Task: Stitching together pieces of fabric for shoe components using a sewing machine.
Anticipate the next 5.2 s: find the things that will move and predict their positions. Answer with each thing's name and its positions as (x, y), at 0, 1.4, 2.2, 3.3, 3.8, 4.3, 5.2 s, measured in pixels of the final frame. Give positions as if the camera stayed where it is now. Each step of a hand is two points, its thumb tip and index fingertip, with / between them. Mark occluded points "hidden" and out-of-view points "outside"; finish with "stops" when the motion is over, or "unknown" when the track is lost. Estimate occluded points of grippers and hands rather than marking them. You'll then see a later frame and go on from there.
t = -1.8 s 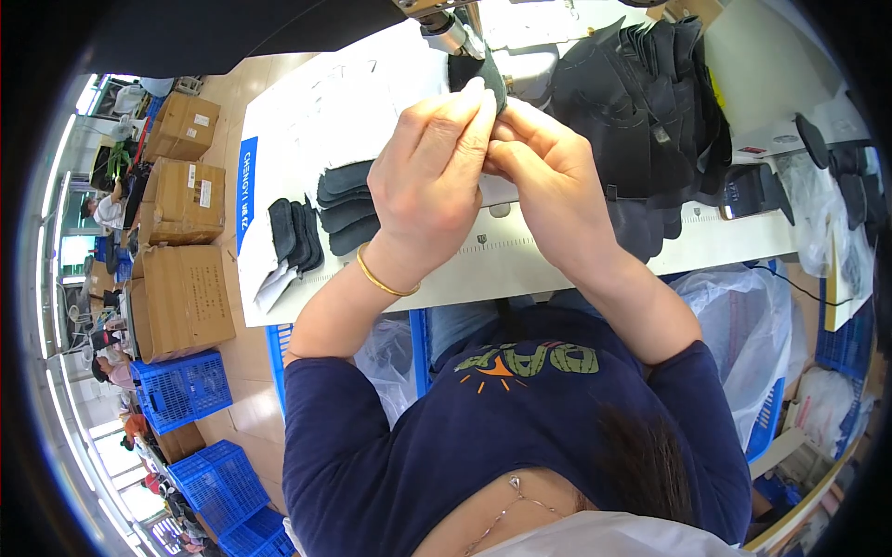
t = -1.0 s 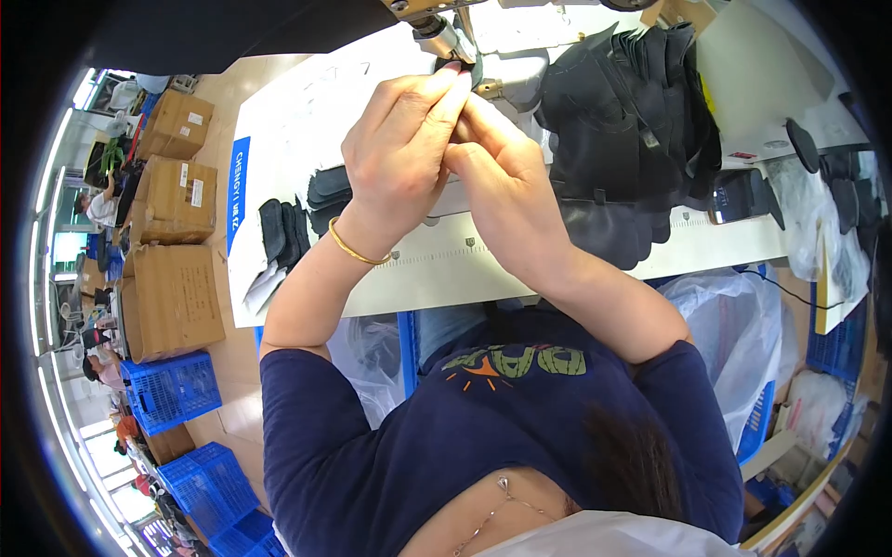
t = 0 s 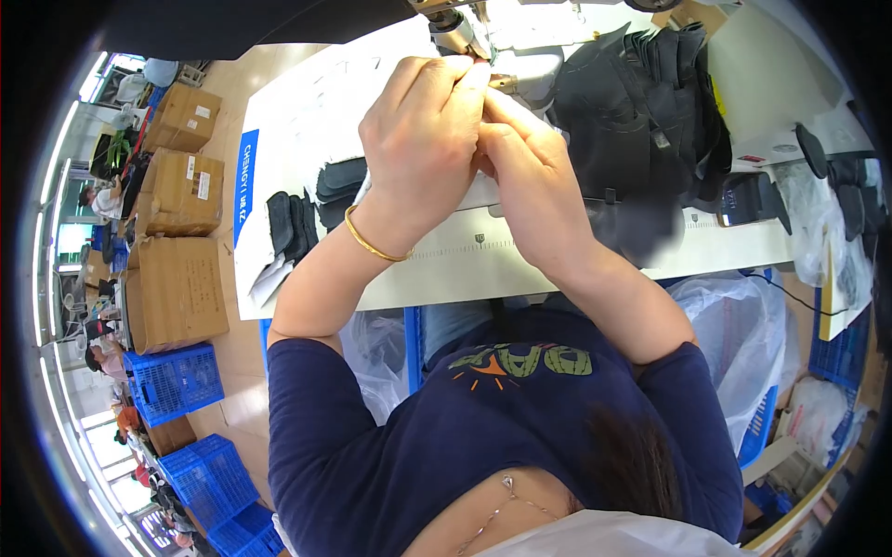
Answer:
white lining sewn to black leather piece: (477, 81) (463, 113) (478, 134) (247, 245) stops
white lining piece with dark cuff: (339, 121) (339, 121) (339, 121) (339, 121) (334, 147) (344, 144) (406, 175)
black leather shoe piece: (610, 192) (610, 192) (610, 192) (599, 197) (599, 191) (599, 186) (515, 191)
left hand: (475, 108)/(485, 70) (472, 151)/(486, 102) (463, 109)/(497, 69) (221, 233)/(238, 205) (372, 133)/(340, 123) (361, 147)/(336, 128) (418, 188)/(409, 158)
right hand: (477, 128)/(449, 120) (481, 140)/(459, 143) (496, 106)/(479, 115) (628, 187)/(651, 175) (631, 182)/(647, 177) (646, 164)/(657, 160) (528, 223)/(525, 200)

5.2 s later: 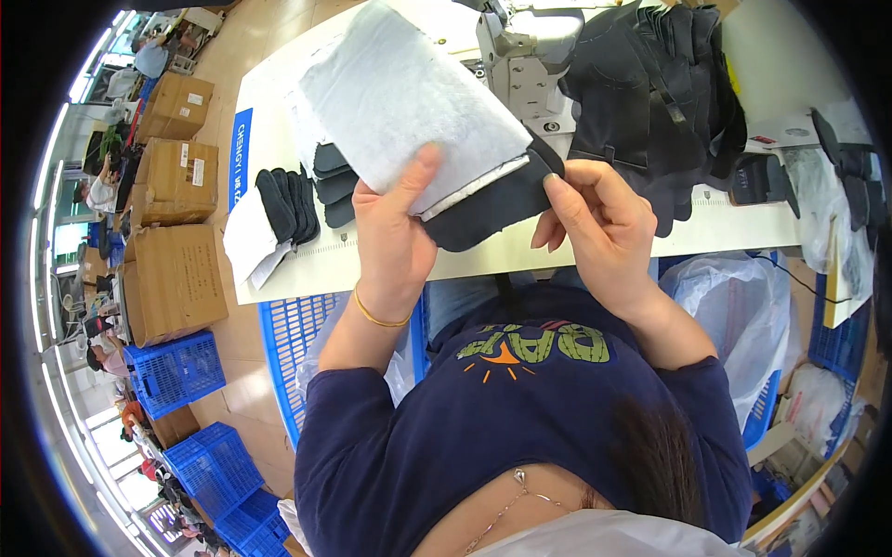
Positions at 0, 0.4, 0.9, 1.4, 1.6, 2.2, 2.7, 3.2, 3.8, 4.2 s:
white lining piece with dark cuff: (425, 128) (442, 134) (433, 112) (426, 40) (423, 17) (436, 2) (435, 8) outside (453, 3) outside
black leather shoe piece: (537, 156) (545, 161) (548, 153) (460, 118) (424, 107) (437, 84) (431, 82) hidden hidden hidden
left hand: (428, 153)/(417, 122) (426, 153)/(415, 118) (423, 131)/(403, 100) (419, 43)/(406, 25) (409, 16)/(401, 9) (417, 5)/(421, 7) outside (430, 18)/outside (469, 82)/(495, 45) (478, 87)/(500, 45)
right hand: (548, 191)/(543, 167) (549, 186)/(544, 161) (553, 184)/(542, 173) (533, 103)/(517, 109) (528, 65)/(507, 82) (529, 48)/(508, 74) (527, 47)/(508, 71) (515, 53)/(497, 78) (500, 81)/(481, 58) (501, 81)/(484, 83)

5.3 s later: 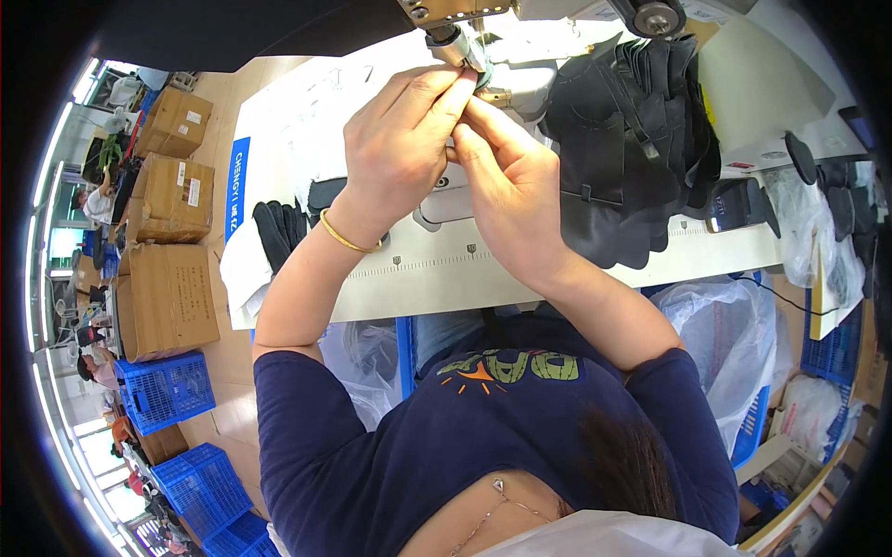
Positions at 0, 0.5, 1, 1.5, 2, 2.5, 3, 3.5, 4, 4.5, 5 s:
white lining piece with dark cuff: (467, 77) (475, 77) (479, 77) (474, 89) (477, 91) (476, 102) (484, 92) (481, 103) (468, 93) (463, 96) (463, 87)
left hand: (452, 116)/(470, 74) (453, 113)/(465, 75) (451, 115)/(469, 76) (442, 113)/(469, 82) (445, 113)/(470, 84) (453, 125)/(473, 94) (470, 121)/(484, 102) (468, 145)/(486, 106) (468, 165)/(495, 119) (478, 164)/(498, 122) (467, 150)/(491, 107)
right hand: (459, 132)/(448, 96) (461, 128)/(446, 105) (450, 141)/(442, 117) (434, 139)/(436, 140) (441, 136)/(439, 153) (456, 139)/(451, 167) (479, 139)/(474, 164) (505, 137)/(501, 158) (505, 150)/(486, 152) (512, 155)/(485, 149) (507, 134)/(477, 126)

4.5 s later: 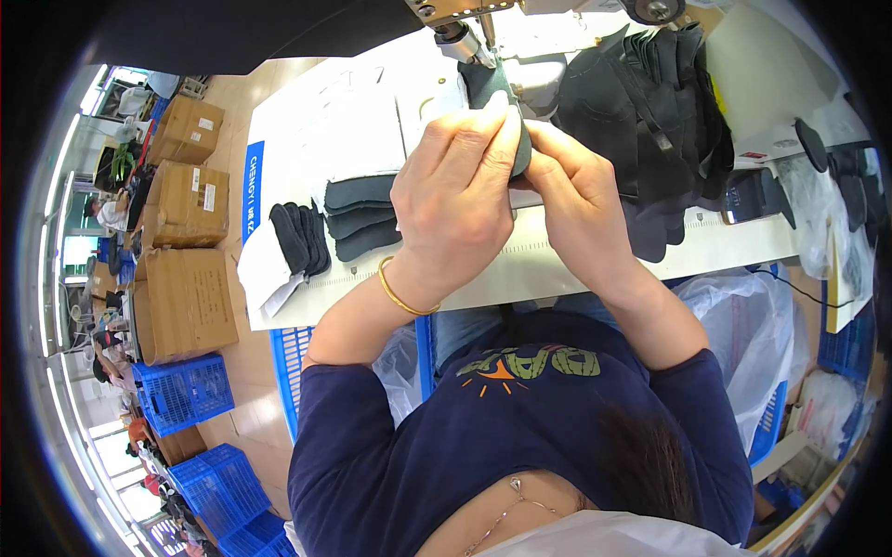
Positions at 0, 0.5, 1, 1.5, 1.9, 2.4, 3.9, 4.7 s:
white lining piece with dark cuff: (474, 92) (473, 83) (478, 81) (473, 85) (470, 85) (471, 76) (446, 57) (425, 91)
left hand: (492, 159)/(510, 116) (481, 145)/(502, 102) (479, 140)/(505, 99) (491, 155)/(506, 112) (484, 154)/(500, 112) (467, 136)/(489, 94) (468, 107)/(480, 79) (433, 123)/(468, 83)
right hand: (526, 149)/(498, 144) (519, 128)/(489, 122) (511, 135)/(480, 113) (513, 146)/(492, 149) (509, 147)/(484, 144) (483, 151)/(459, 112) (474, 136)/(450, 95) (450, 155)/(445, 103)

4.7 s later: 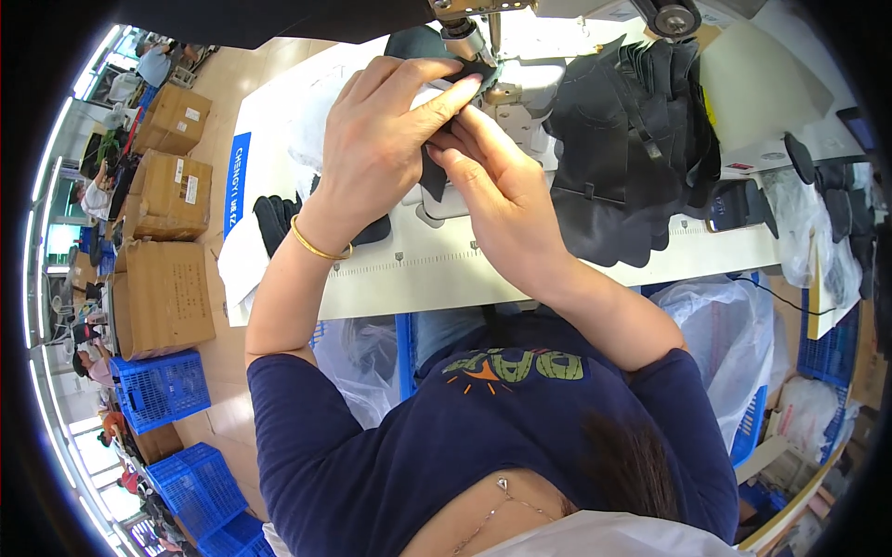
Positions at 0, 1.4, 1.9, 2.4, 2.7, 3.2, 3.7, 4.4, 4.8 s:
white lining piece with dark cuff: (425, 86) (420, 141) (439, 131) (465, 182) (445, 214) (234, 250) (206, 244) (243, 236) (243, 236)
black leather shoe piece: (435, 174) (488, 205) (491, 189) hidden hidden hidden hidden hidden hidden
white lining piece with dark cuff: (340, 140) (340, 140) (340, 140) (340, 140) (340, 140) (340, 140) (340, 140) (336, 132) (310, 164)
black leather shoe piece: (594, 198) hidden hidden hidden hidden (591, 193) (591, 195) (602, 178) (628, 191)
left hand: (431, 118)/(469, 81) (489, 143)/(490, 101) (482, 130)/(486, 88) (440, 124)/(452, 114) (434, 185)/(426, 142) (238, 217)/(249, 193) (215, 210)/(225, 195) (365, 155)/(350, 128) (343, 144)/(346, 120)
right hand: (447, 151)/(444, 99) (512, 128)/(493, 125) (507, 117)/(489, 113) (505, 127)/(493, 121) (497, 165)/(480, 150) (610, 184)/(628, 174) (611, 193)/(627, 184) (637, 175)/(639, 162) (662, 188)/(665, 174)

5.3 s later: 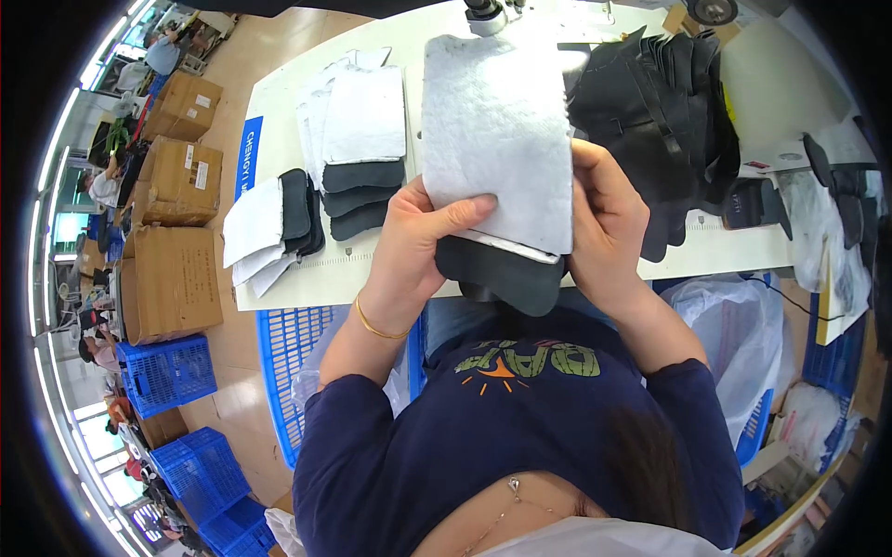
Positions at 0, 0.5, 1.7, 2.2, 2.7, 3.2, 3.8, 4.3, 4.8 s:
white lining piece with dark cuff: (498, 170) (464, 162) (441, 109) (442, 90) (451, 55) (456, 52) (457, 51) (488, 46) (487, 45)
black leather shoe piece: (481, 291) (525, 265) (547, 153) (494, 139) (443, 128) (443, 122) hidden hidden hidden
left hand: (485, 201)/(484, 167) (449, 181)/(440, 146) (427, 107)/(404, 76) (426, 74)/(421, 57) (408, 9)/(411, 4) (425, 7)/(427, 5) (432, 22)/outside (487, 108)/(513, 75) (479, 115)/(509, 77)
right hand: (552, 167)/(541, 144) (552, 195)/(541, 194) (553, 182)/(536, 187) (534, 146)/(514, 155) (535, 86)/(515, 109) (533, 86)/(515, 109) (525, 87)/(507, 106) (514, 115)/(502, 96) (494, 146)/(486, 96)

